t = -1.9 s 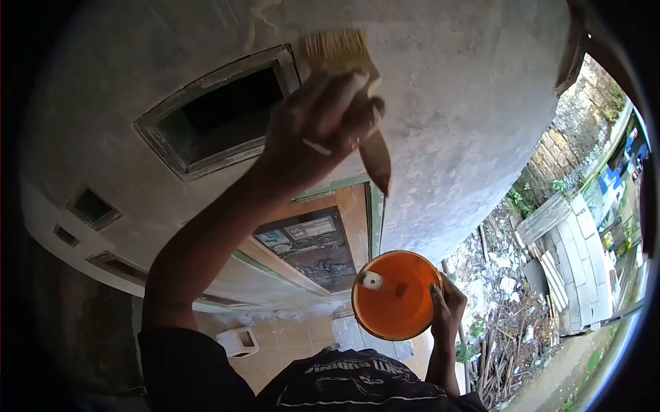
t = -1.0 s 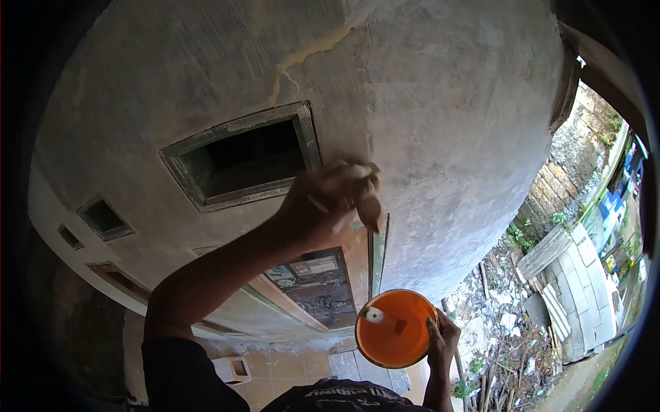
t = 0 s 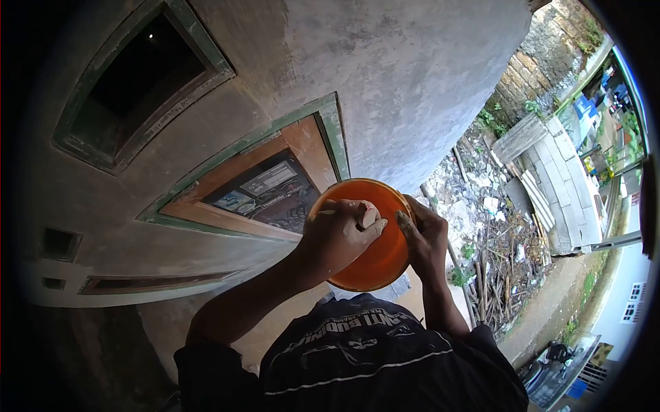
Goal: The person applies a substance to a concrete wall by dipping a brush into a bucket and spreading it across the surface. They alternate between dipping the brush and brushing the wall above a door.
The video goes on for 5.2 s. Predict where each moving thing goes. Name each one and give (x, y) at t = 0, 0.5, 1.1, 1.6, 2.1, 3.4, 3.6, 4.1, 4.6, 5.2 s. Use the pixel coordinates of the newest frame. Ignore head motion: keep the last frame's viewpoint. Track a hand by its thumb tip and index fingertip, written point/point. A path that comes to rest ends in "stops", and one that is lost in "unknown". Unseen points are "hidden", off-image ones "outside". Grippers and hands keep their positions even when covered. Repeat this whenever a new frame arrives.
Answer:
wide wooden paintbrush: (366, 217) (365, 227) (290, 235) (241, 210) (246, 70) (250, 104) (217, 104) (236, 110) (307, 94) (312, 51)
small orange bucket: (362, 235) (358, 234) (378, 224) (378, 225) (385, 229) (385, 231) (385, 229) (388, 228) (390, 229) (396, 227)
left hand: (381, 223)/(369, 222) (377, 235)/(371, 219) (249, 219)/(255, 214) (239, 212)/(229, 197) (266, 80)/(264, 64) (253, 116)/(248, 103) (234, 107)/(229, 94) (250, 117)/(245, 99) (311, 105)/(307, 98) (319, 59)/(324, 39)
right hand: (399, 211)/(395, 198) (394, 211)/(392, 197) (419, 203)/(415, 191) (419, 205)/(412, 193) (426, 212)/(420, 198) (425, 215)/(419, 202) (424, 214)/(419, 200) (429, 212)/(425, 198) (430, 213)/(425, 201) (435, 215)/(430, 202)

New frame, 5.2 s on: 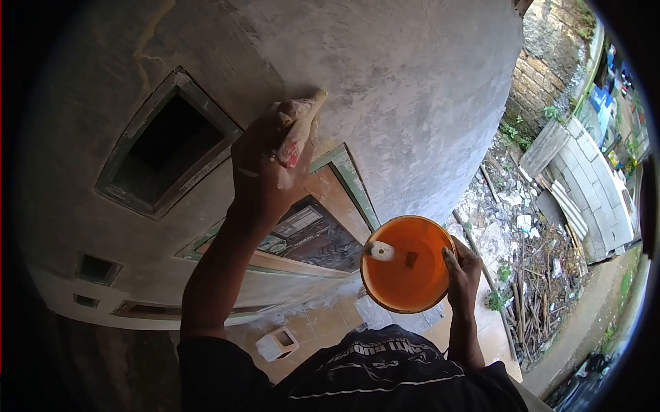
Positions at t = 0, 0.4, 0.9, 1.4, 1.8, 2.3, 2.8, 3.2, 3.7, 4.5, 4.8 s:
wide wooden paintbrush: (304, 123) (312, 121) (316, 131) (288, 99) (367, 189) (254, 47) (265, 196) (272, 205) (295, 191) (222, 111) (326, 169)
left hand: (313, 127)/(311, 112) (311, 129)/(311, 104) (325, 137)/(332, 123) (290, 98)/(299, 79) (361, 188)/(369, 179) (254, 47)/(264, 21) (266, 193)/(268, 180) (275, 210)/(274, 200) (296, 197)/(298, 181) (230, 103)/(221, 75) (323, 171)/(330, 165)

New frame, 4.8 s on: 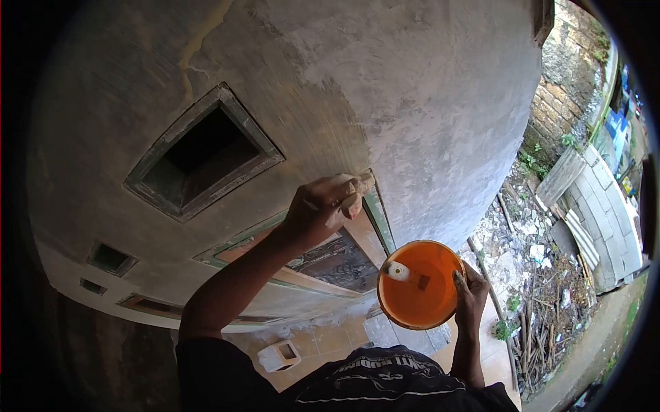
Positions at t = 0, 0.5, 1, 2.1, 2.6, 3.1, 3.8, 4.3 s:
wide wooden paintbrush: (354, 193) (310, 75) outside (357, 164) outside (314, 47) (319, 50) (368, 212)
left hand: (351, 195)/(358, 189) (315, 70)/(332, 63) outside (365, 166)/(373, 160) (204, 19)/outside (311, 64)/(325, 47) (306, 58)/(329, 43) (366, 219)/(371, 212)

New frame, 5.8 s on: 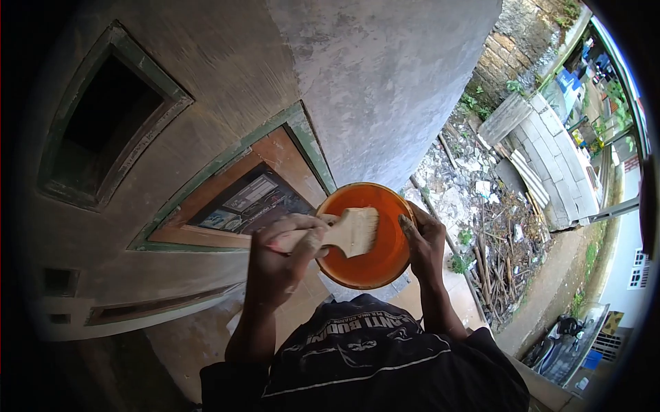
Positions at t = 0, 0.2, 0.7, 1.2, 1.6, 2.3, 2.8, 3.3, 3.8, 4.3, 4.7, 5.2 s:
wide wooden paintbrush: (328, 235) (290, 242) (266, 256) (266, 252) (97, 111) hidden hidden hidden hidden hidden hidden hidden
small orange bucket: (364, 236) (370, 231) (363, 234) (368, 235) (384, 233) (388, 224) (383, 228) (384, 229) (391, 228) stops
left hand: (319, 230)/(323, 233) (250, 235)/(256, 230) (256, 254)/(253, 242) (254, 252)/(254, 242) (118, 124)/(79, 77) unknown
right hand: (402, 217)/(397, 203) (409, 212)/(404, 200) (402, 214)/(397, 200) (406, 216)/(400, 202) (424, 217)/(416, 204) (427, 211)/(420, 197) (421, 215)/(413, 201) (422, 214)/(415, 200) (430, 217)/(423, 202) stops

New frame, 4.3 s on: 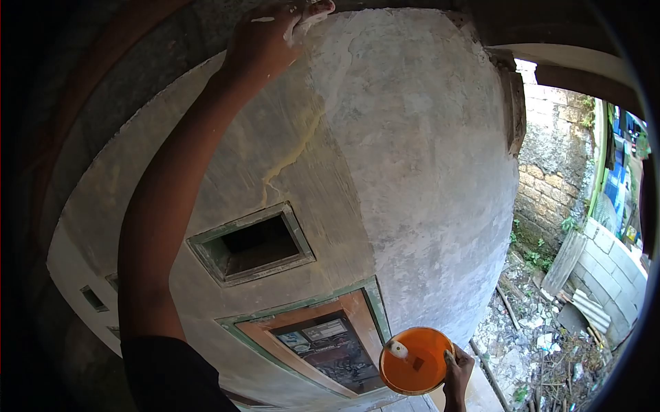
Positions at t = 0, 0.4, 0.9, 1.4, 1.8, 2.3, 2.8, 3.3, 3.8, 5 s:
wide wooden paintbrush: (310, 14) (322, 24) (345, 167) (329, 96) (343, 112) (328, 186) (329, 101) (325, 35) (384, 207) (211, 48)
left hand: (292, 38)/(319, 9) (302, 48)/(306, 18) (333, 177)/(354, 151) (319, 104)/(338, 87) (324, 124)/(352, 96) (324, 196)/(334, 181) (325, 109)/(339, 98) (298, 58)/(318, 31) (370, 213)/(391, 195) (206, 70)/(197, 56)

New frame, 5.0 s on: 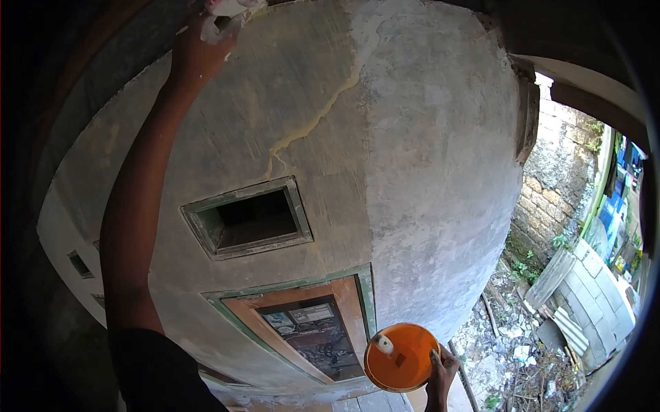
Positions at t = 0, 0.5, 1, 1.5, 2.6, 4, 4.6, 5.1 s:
wide wooden paintbrush: (235, 8) (304, 156) (309, 147) (322, 8) (371, 39) (365, 181) (338, 262) (344, 228)
left hand: (227, 29)/(218, 14) (307, 165)/(309, 159) (308, 150)/(316, 142) (312, 24)/outside (357, 71)/(362, 51) (369, 183)/(378, 174) (338, 267)/(342, 262) (353, 231)/(350, 231)

